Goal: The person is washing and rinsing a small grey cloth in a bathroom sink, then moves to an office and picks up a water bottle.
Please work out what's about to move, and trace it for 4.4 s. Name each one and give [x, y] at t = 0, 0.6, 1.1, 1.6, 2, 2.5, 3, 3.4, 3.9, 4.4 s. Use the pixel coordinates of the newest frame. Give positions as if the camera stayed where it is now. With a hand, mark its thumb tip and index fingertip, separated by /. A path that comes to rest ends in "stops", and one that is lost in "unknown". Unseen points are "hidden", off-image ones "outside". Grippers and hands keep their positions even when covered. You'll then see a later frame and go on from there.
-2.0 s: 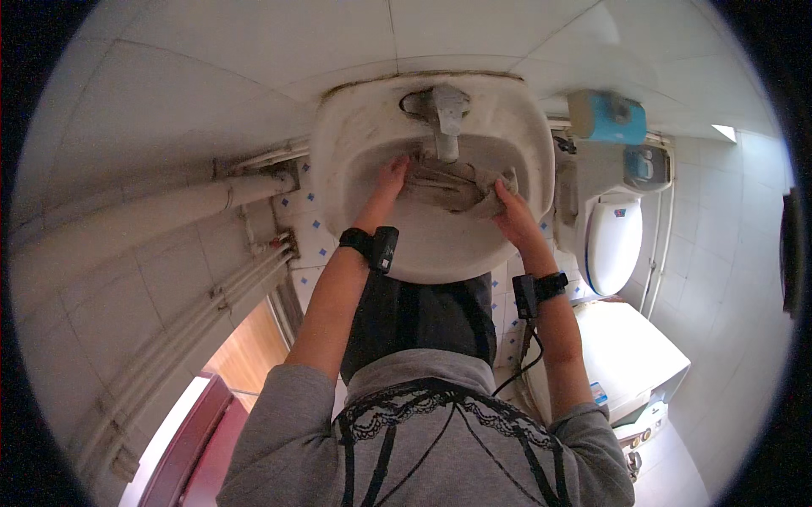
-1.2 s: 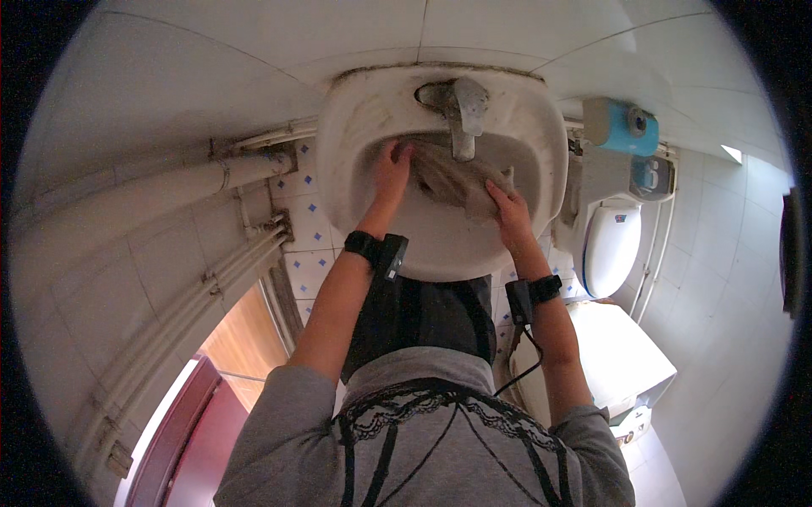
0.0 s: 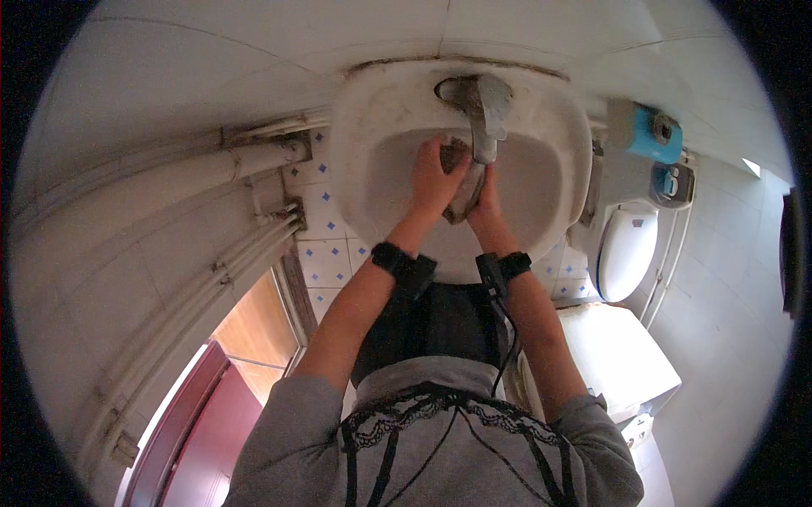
small grey cloth: [464, 188] [464, 163] [469, 168] [485, 195] [496, 184] [473, 180] [425, 192] [421, 191] [434, 186] [480, 178]
left hand: [463, 154]/[442, 133] [482, 166]/[448, 144] [481, 166]/[465, 148] [483, 181]/[460, 158] [471, 186]/[474, 178] [447, 178]/[438, 159] [409, 198]/[397, 187] [403, 198]/[396, 186] [413, 175]/[396, 162] [423, 147]/[417, 147]
right hand: [489, 154]/[462, 149] [495, 144]/[478, 138] [492, 143]/[473, 137] [491, 203]/[493, 192] [516, 192]/[513, 173] [516, 190]/[524, 184] [452, 145]/[445, 134] [450, 141]/[440, 137] [462, 201]/[472, 173] [538, 189]/[540, 177]

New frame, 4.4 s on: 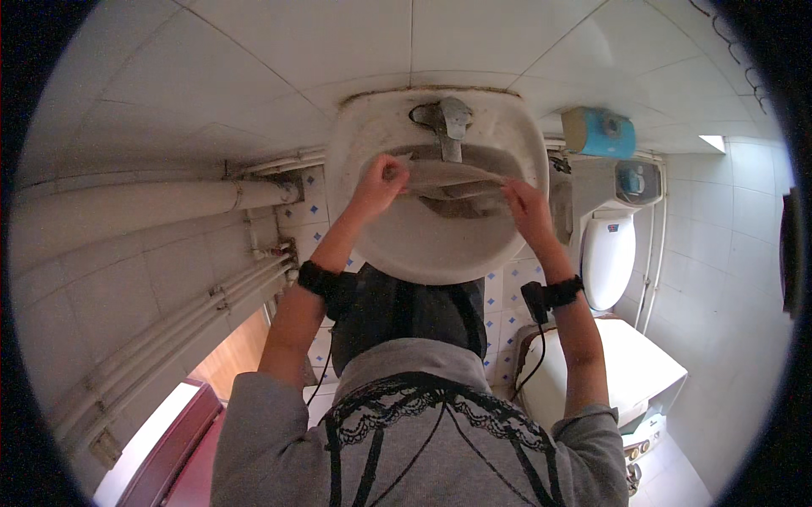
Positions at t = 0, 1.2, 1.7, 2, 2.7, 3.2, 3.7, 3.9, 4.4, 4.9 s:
small grey cloth: [453, 186] [458, 198] [453, 207] [450, 211] [462, 195] [441, 206] [455, 196] [455, 196] [453, 202] [441, 198]
left hand: [403, 163]/[399, 167] [446, 186]/[437, 171] [429, 174]/[420, 161] [430, 190]/[436, 181] [456, 191]/[455, 182] [433, 164]/[440, 161] [444, 181]/[438, 170] [434, 176]/[431, 167] [447, 175]/[439, 162] [426, 161]/[420, 158]
right hand: [503, 188]/[504, 179] [468, 184]/[459, 182] [476, 208]/[488, 193] [454, 201]/[454, 175] [453, 217]/[453, 194] [454, 183]/[455, 181] [485, 183]/[485, 185] [494, 175]/[491, 176] [471, 179]/[471, 174] [460, 177]/[449, 187]

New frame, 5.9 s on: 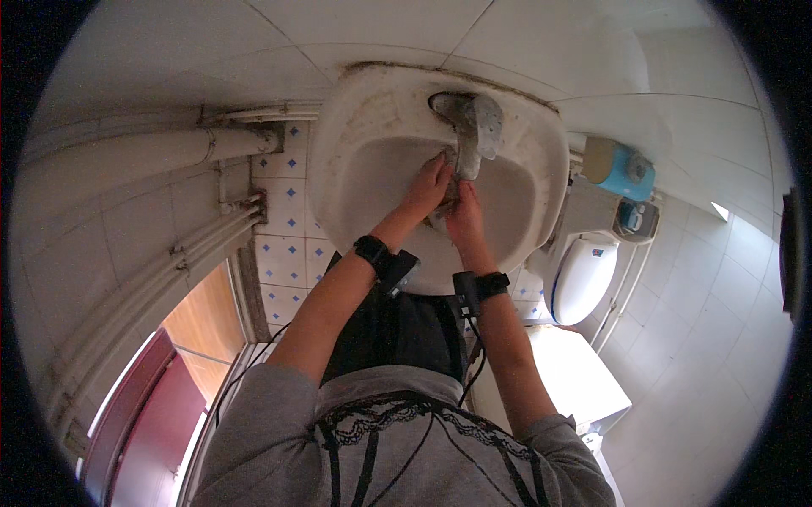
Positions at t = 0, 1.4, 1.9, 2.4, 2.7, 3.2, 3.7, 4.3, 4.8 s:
small grey cloth: [449, 193] [450, 190] [439, 187] [436, 182] [441, 189] stops
left hand: [447, 165]/[442, 150] [447, 165]/[433, 146] [460, 188]/[431, 183] [451, 185]/[429, 196] [442, 209]/[436, 177] [432, 204]/[426, 171] [428, 201]/[421, 169] [424, 201]/[417, 168] [427, 203]/[431, 171]
right hand: [466, 177]/[454, 167] [477, 160]/[456, 152] [472, 168]/[457, 159] [464, 159]/[457, 150] [472, 170]/[475, 162] [521, 295]/[514, 272] [434, 426]/[428, 410] [402, 452]/[385, 430] [436, 322]/[429, 307]

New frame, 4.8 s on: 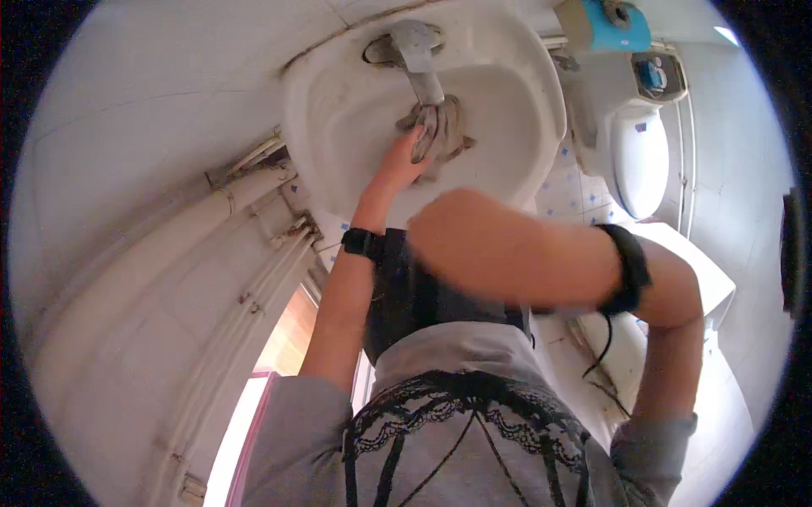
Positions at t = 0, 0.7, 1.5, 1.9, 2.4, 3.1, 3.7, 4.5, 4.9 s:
small grey cloth: [438, 133] [444, 141] [450, 131] [453, 129] [462, 131] [448, 133] [447, 128] [439, 120] [446, 123]
left hand: [431, 151]/[419, 119] [439, 147]/[415, 134] [394, 120]/[432, 126] [421, 124]/[422, 128] [418, 101]/[436, 103] [425, 111]/[420, 108] [451, 124]/[425, 100] [450, 115]/[429, 106] [439, 119]/[423, 108]
right hand: [465, 263]/[454, 251] [446, 139]/[456, 109] [476, 142]/[482, 147] [472, 119]/[481, 118] [498, 116]/[499, 112] [464, 109]/[449, 108] [464, 107]/[450, 103] [460, 94]/[441, 94] [460, 95]/[448, 97]

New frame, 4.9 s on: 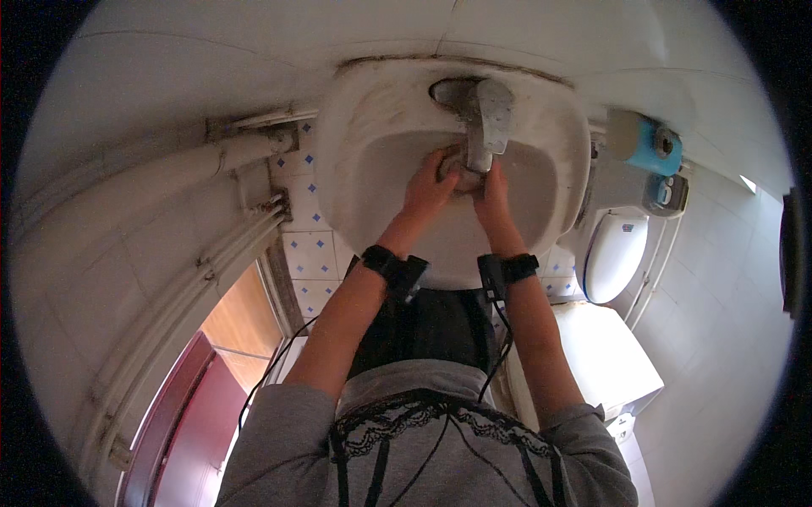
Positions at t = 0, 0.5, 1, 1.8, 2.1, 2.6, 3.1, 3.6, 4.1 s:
small grey cloth: [464, 175] [476, 199] [469, 192] [475, 186] [442, 179] [406, 197] [399, 209] [395, 213] [392, 214]
left hand: [461, 171]/[448, 151] [465, 179]/[462, 168] [474, 165]/[470, 163] [469, 166]/[482, 161] [417, 164]/[427, 153] [361, 190]/[376, 185] [359, 199]/[382, 193] [358, 206]/[371, 198] [355, 207]/[372, 196]
right hand: [489, 155]/[476, 150] [502, 201]/[498, 184] [475, 200]/[464, 189] [487, 185]/[482, 178] [479, 146]/[481, 158] [450, 125]/[440, 126] [439, 139]/[438, 134] [454, 140]/[442, 125] [467, 123]/[441, 122]

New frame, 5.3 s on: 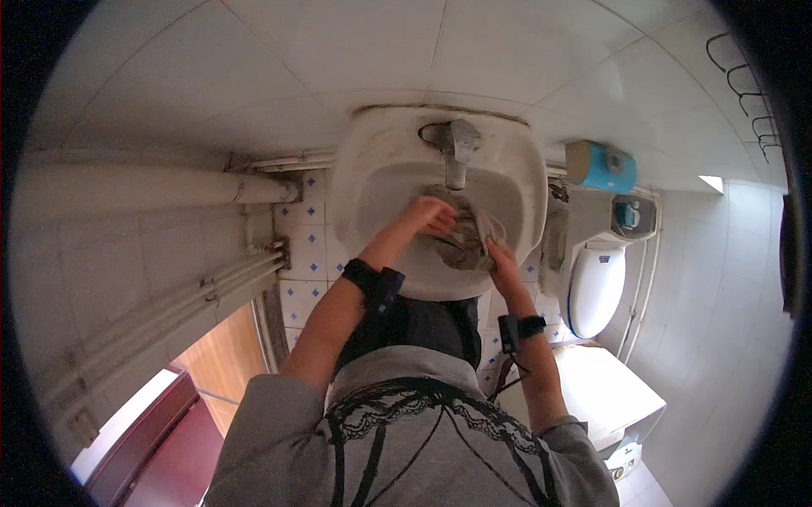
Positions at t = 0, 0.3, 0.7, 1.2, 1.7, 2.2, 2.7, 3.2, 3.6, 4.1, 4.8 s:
small grey cloth: [468, 236] [493, 245] [500, 254] [490, 241] [487, 242] [459, 224] [458, 241] [463, 251] [457, 245] [469, 239] [455, 237]
left hand: [448, 211]/[454, 214] [442, 174]/[450, 177] [463, 179]/[468, 182] [474, 190]/[470, 197] [463, 173]/[466, 181] [451, 191]/[461, 193] [441, 172]/[448, 179] [448, 180]/[456, 190] [437, 170]/[449, 177] [450, 204]/[459, 199] [439, 182]/[450, 189]
right hand: [484, 250]/[483, 236] [510, 254]/[504, 245] [520, 259]/[512, 248] [507, 255]/[505, 242] [524, 246]/[505, 239] [477, 242]/[471, 232] [480, 262]/[476, 249] [481, 259]/[476, 254] [481, 256]/[474, 250] [475, 255]/[473, 227] [462, 249]/[464, 226]

